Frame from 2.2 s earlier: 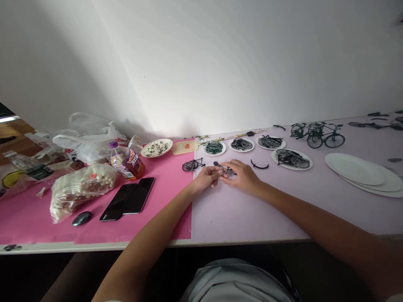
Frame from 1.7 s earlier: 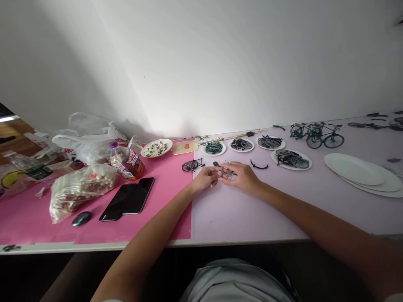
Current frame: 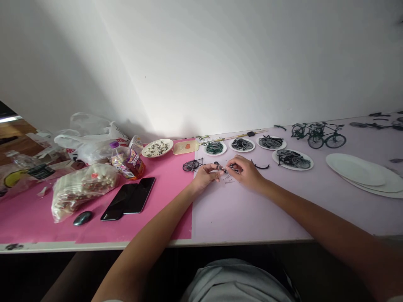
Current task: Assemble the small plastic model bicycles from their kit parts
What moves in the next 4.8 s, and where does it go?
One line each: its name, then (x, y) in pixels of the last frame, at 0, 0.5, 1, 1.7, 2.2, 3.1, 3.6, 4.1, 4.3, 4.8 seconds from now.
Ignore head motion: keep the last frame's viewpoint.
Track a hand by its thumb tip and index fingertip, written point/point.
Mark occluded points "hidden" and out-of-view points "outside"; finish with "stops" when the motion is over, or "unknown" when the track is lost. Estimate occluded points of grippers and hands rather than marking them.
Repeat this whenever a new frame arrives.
left hand: (225, 174)/(221, 171) (223, 170)/(217, 168) (222, 169)/(216, 168) stops

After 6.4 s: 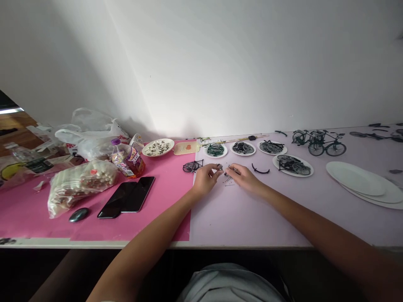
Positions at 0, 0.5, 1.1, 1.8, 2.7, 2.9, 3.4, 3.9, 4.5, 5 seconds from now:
dark model bicycle frame: (198, 164) (198, 164) (198, 164) (198, 164) (198, 164) (198, 164) (198, 164) (200, 165) (198, 160) (220, 163)
left hand: (222, 171)/(221, 170) (222, 176)/(225, 175) (222, 175)/(226, 175) (227, 170)/(221, 173) (227, 171)/(224, 175) (228, 172)/(226, 175) (228, 173)/(228, 175) (193, 164)/(199, 165) (194, 166)/(196, 167) (216, 171)/(217, 170)

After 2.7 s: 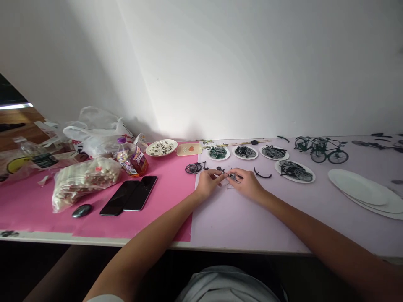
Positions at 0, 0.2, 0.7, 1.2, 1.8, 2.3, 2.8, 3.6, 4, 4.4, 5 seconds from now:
dark model bicycle frame: (201, 166) (201, 166) (201, 166) (202, 166) (200, 161) (222, 166) (222, 166) (221, 165) (220, 166) (222, 168) (221, 176)
left hand: (229, 174)/(225, 177) (230, 175)/(227, 178) (230, 176)/(230, 178) (195, 166)/(201, 166) (196, 168)/(198, 168) (218, 174)/(219, 173) (219, 174)/(219, 173) (219, 175)/(219, 174) (218, 174)/(218, 173) (219, 177)/(219, 172) (218, 180)/(221, 180)

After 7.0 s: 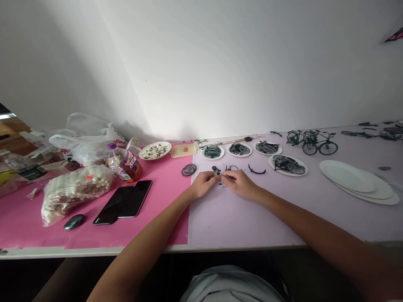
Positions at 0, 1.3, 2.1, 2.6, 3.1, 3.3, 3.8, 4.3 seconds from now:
left hand: (220, 177)/(215, 185) (215, 174)/(220, 176) (216, 176)/(214, 183) (216, 176)/(211, 182) (212, 169)/(213, 181) (204, 165)/(214, 179) (208, 166)/(210, 178) (212, 175)/(211, 182)
right hand: (222, 178)/(221, 183) (221, 175)/(226, 176) (223, 173)/(226, 174) (223, 174)/(225, 174) (223, 173)/(226, 174) (222, 173)/(225, 174) (220, 179)/(222, 173) (218, 188)/(216, 167)

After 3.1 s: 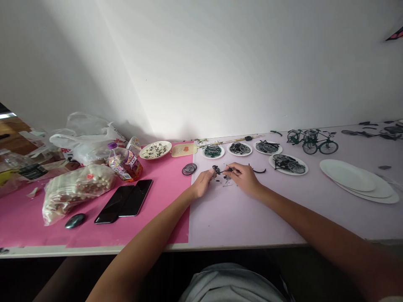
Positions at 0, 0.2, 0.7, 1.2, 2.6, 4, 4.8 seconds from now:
dark model bicycle frame: (225, 171) (226, 171) (222, 174) (221, 177) (215, 176) (207, 166) (212, 167)
left hand: (213, 168)/(214, 180) (205, 165)/(214, 178) (209, 166)/(211, 177) (212, 174)/(211, 182) (208, 169)/(208, 177) (210, 165)/(213, 168) (217, 172)/(213, 176)
right hand: (223, 172)/(226, 173) (223, 173)/(225, 173) (220, 178)/(222, 173) (218, 187)/(216, 167) (221, 175)/(227, 180) (245, 172)/(241, 171) (228, 172)/(225, 172)

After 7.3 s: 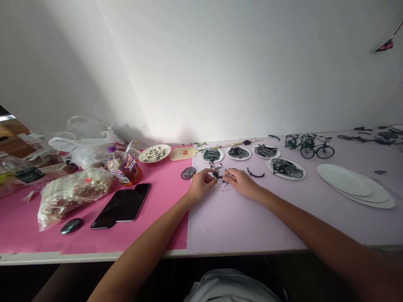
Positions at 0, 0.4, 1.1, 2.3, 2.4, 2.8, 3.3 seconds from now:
dark model bicycle frame: (213, 168) (215, 170) (217, 169) (222, 168) (222, 168) (224, 169) (218, 165)
left hand: (218, 180)/(215, 173) (220, 182)/(216, 178) (222, 180)/(218, 176) (224, 180)/(221, 175) (223, 180)/(221, 175) (223, 181)/(222, 175) (216, 170)/(213, 168)

